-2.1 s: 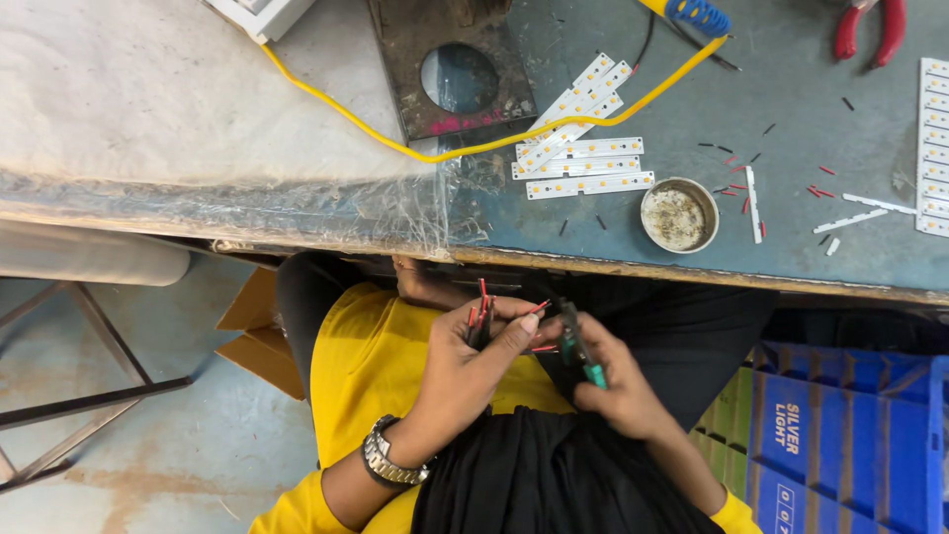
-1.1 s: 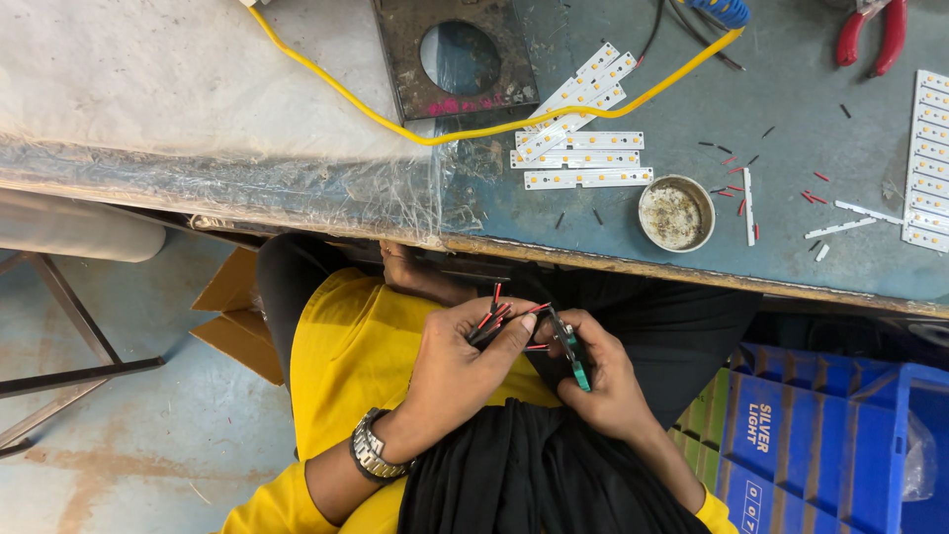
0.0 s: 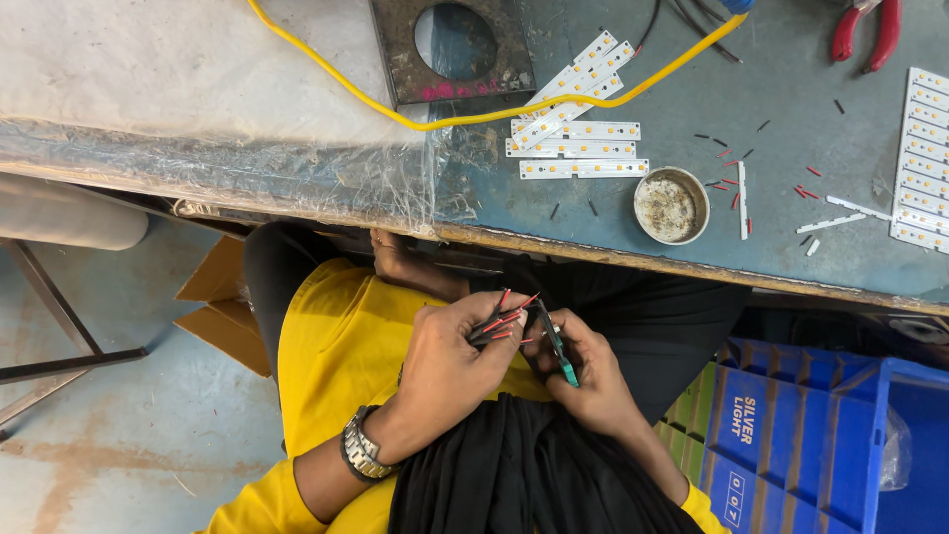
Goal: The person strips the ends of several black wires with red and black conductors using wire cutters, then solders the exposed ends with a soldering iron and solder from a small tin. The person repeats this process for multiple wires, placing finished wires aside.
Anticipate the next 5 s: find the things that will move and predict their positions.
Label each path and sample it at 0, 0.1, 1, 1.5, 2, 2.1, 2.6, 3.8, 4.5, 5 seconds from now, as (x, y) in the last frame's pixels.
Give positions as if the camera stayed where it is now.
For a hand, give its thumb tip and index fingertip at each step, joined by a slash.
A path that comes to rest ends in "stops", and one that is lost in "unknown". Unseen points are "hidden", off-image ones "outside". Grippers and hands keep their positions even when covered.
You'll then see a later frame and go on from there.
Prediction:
green-handled wire stripper: (558, 346) (558, 346) (556, 345) (576, 369) (854, 359) (838, 339) (895, 154) outside stops
large bundle of black connector wires: (483, 331) (483, 330) (482, 332) (489, 358) (476, 326) (471, 323) (468, 309) (487, 279) (448, 271) (385, 239)
small bunch of black connector wires: hidden hidden hidden hidden hidden hidden hidden hidden (562, 296) (553, 323)
left hand: (514, 325)/(524, 300) (519, 321)/(525, 303) (523, 321)/(524, 306) (539, 353)/(551, 334) (520, 317)/(529, 297) (516, 316)/(525, 295) (474, 313)/(476, 314) (505, 268)/(512, 281) (484, 257)/(511, 267) (379, 193)/(423, 227)
right hand: (557, 381)/(534, 340) (557, 380)/(536, 340) (556, 377)/(543, 345) (557, 399)/(562, 355) (776, 392)/(838, 352) (762, 376)/(820, 324) (840, 174)/(925, 88) (598, 297)/(587, 249) (608, 296)/(585, 285) (589, 318)/(573, 306)

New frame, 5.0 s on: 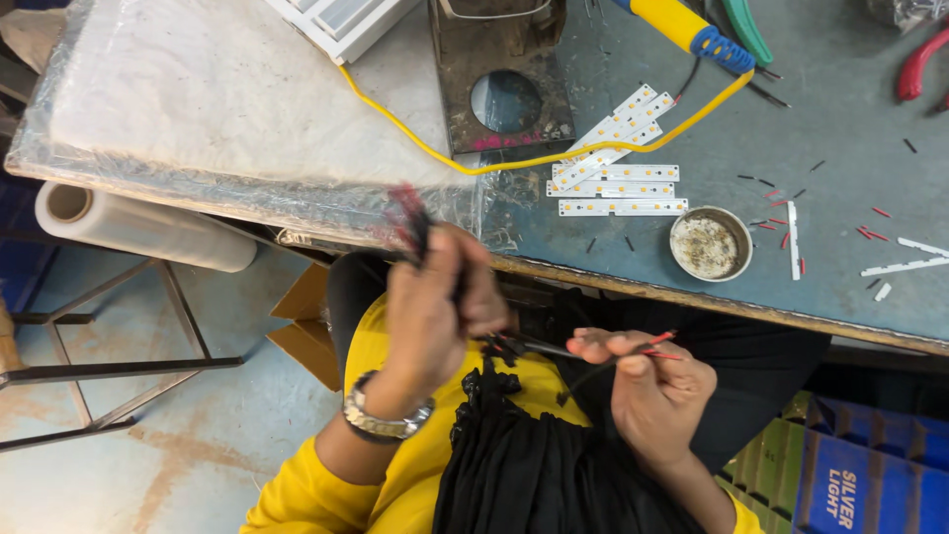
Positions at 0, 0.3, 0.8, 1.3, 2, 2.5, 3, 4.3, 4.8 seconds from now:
large bundle of black connector wires: (437, 267) (493, 278) (380, 89) (376, 118) stops
small bunch of black connector wires: (593, 356) (569, 356) (592, 356) (571, 352) (579, 348) (578, 356) (578, 356) (583, 351) (583, 346)
left hand: (435, 228)/(471, 259) (514, 263)/(528, 300) (407, 85)/(387, 94) (517, 254)/(499, 233) (582, 360)/(580, 378) (576, 367)/(586, 381) (581, 367)/(598, 375) (574, 363)/(595, 371) (571, 358)/(597, 365)
right hand: (629, 354)/(614, 340) (597, 339)/(586, 330) (619, 344)/(608, 332) (589, 353)/(580, 338) (598, 345)/(581, 332) (599, 351)/(625, 297) (587, 355)/(610, 297) (613, 338)/(634, 283) (611, 341)/(634, 280)

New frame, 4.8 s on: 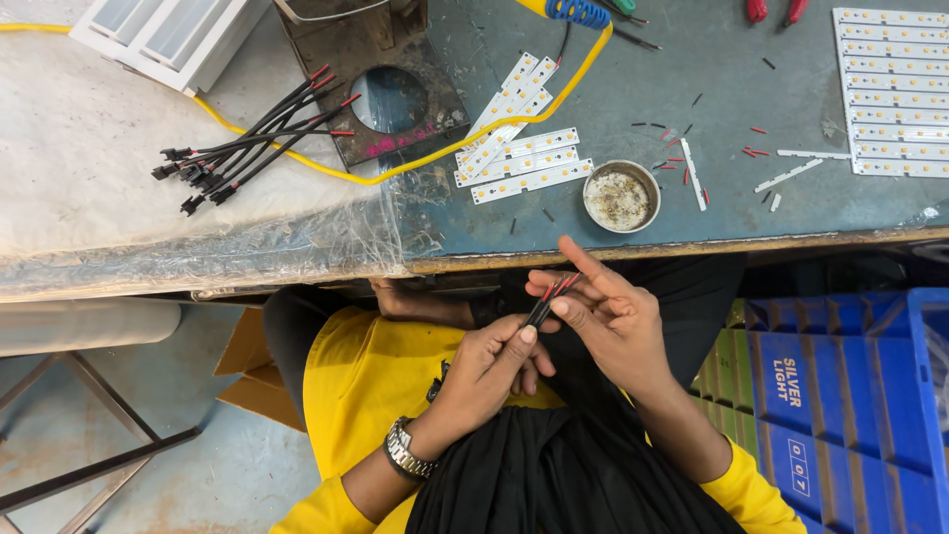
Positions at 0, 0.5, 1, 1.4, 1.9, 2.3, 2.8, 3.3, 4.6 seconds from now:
small bunch of black connector wires: (537, 316) (527, 309) (498, 286) (525, 302) (523, 303) (525, 299) (482, 311) (468, 298) (494, 331)
small round metal tin: (621, 197) (621, 197) (621, 197) (621, 197) (621, 197) (621, 197) (621, 197) (613, 235) (579, 311)
left hand: (528, 330)/(554, 330) (520, 318)/(541, 311) (499, 302)/(522, 302) (519, 310)/(534, 312) (518, 306)/(543, 291) (525, 309)/(537, 325) (482, 318)/(500, 326) (480, 294)/(483, 307) (507, 331)/(496, 337)
right hand: (560, 304)/(567, 240) (567, 291)/(583, 223) (577, 285)/(595, 208) (556, 285)/(584, 207) (546, 287)/(569, 216) (540, 295)/(560, 226) (597, 279)/(698, 193) (577, 277)/(697, 181) (574, 357)/(646, 258)

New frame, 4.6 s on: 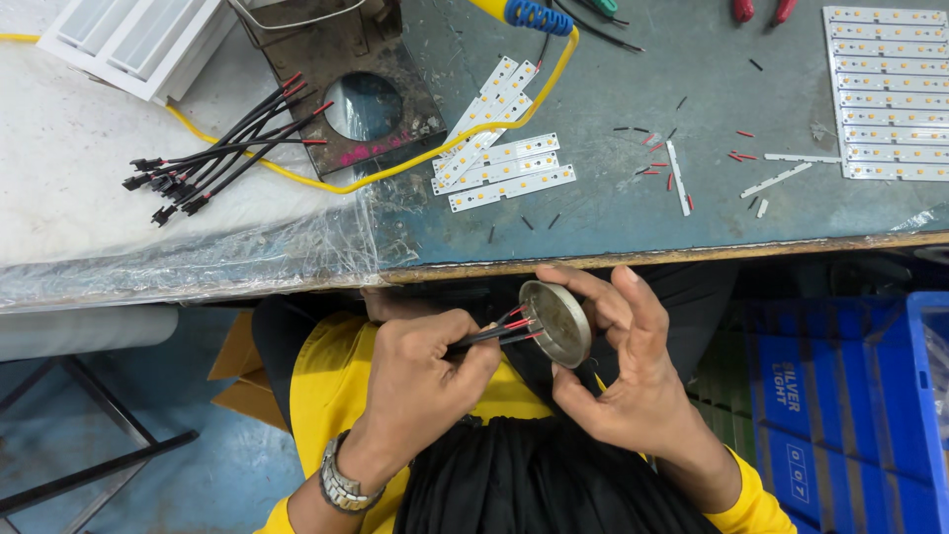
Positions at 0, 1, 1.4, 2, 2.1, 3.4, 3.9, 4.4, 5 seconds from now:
small bunch of black connector wires: (474, 340) (477, 342) (477, 344) (478, 347) (475, 349) (462, 342) (459, 343) (448, 340) (454, 322)
left hand: (488, 340)/(477, 345) (488, 341)/(476, 354) (494, 345)/(471, 352) (497, 350)/(470, 354) (495, 349)/(469, 354) (484, 342)/(456, 356) (478, 344)/(456, 353) (475, 329)/(449, 348) (478, 315)/(456, 347)
right hand: (556, 366)/(621, 268) (554, 369)/(610, 279) (554, 372)/(612, 278) (557, 369)/(615, 275) (557, 367)/(616, 273) (558, 370)/(613, 274) (558, 368)/(613, 272) (560, 364)/(628, 265) (553, 367)/(612, 286)

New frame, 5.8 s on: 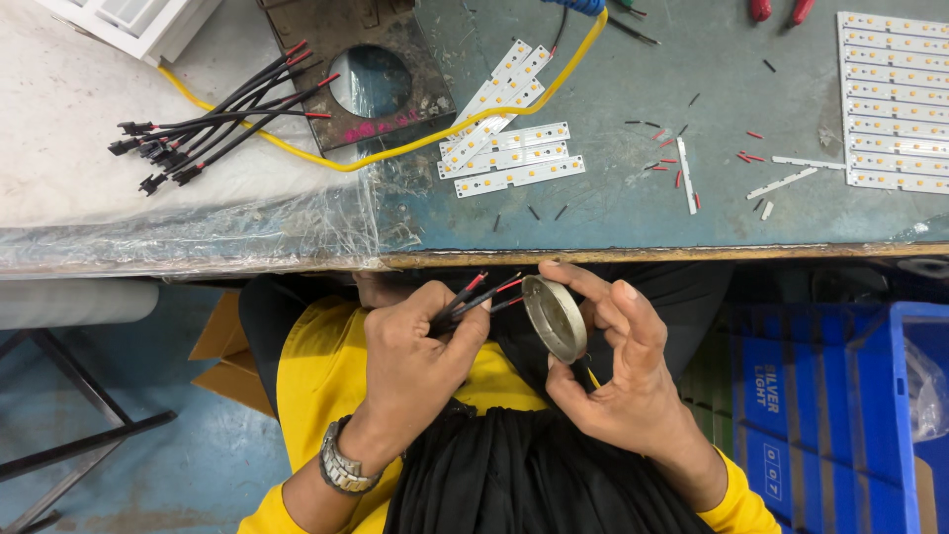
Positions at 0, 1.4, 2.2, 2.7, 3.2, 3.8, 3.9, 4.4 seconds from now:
small bunch of black connector wires: (452, 313) (475, 331) (452, 300) (478, 315) (479, 342) (482, 349) stops
small round metal tin: (555, 317) (558, 314) (573, 296) (585, 285) (561, 303) (554, 321) (552, 324) (547, 328)
left hand: (480, 302)/(456, 330) (502, 319)/(467, 335) (484, 302)/(462, 316) (489, 309)/(484, 340) (495, 332)/(463, 363) (490, 345)/(467, 359) (493, 347)/(468, 359) (496, 348)/(461, 364)
right hand: (551, 358)/(616, 282) (556, 356)/(633, 259) (571, 340)/(666, 231) (581, 328)/(671, 220) (566, 345)/(635, 245) (559, 359)/(618, 274) (556, 362)/(613, 278) (554, 366)/(609, 281)

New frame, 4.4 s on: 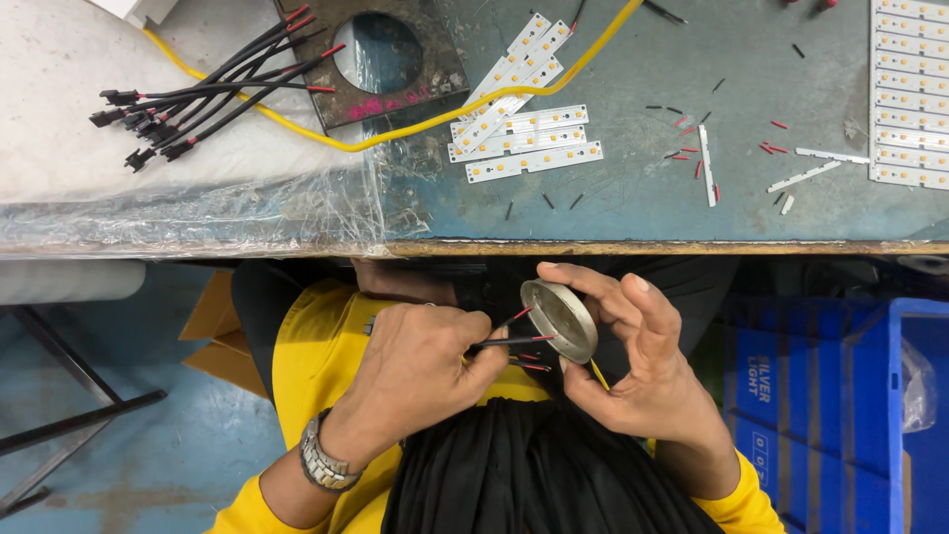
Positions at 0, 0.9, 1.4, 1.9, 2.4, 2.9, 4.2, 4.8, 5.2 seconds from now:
left hand: (502, 339)/(466, 354) (506, 356)/(475, 351) (501, 355)/(473, 356) (488, 346)/(472, 351) (483, 341)/(462, 348) (488, 340)/(461, 348) (496, 331)/(464, 369) stops

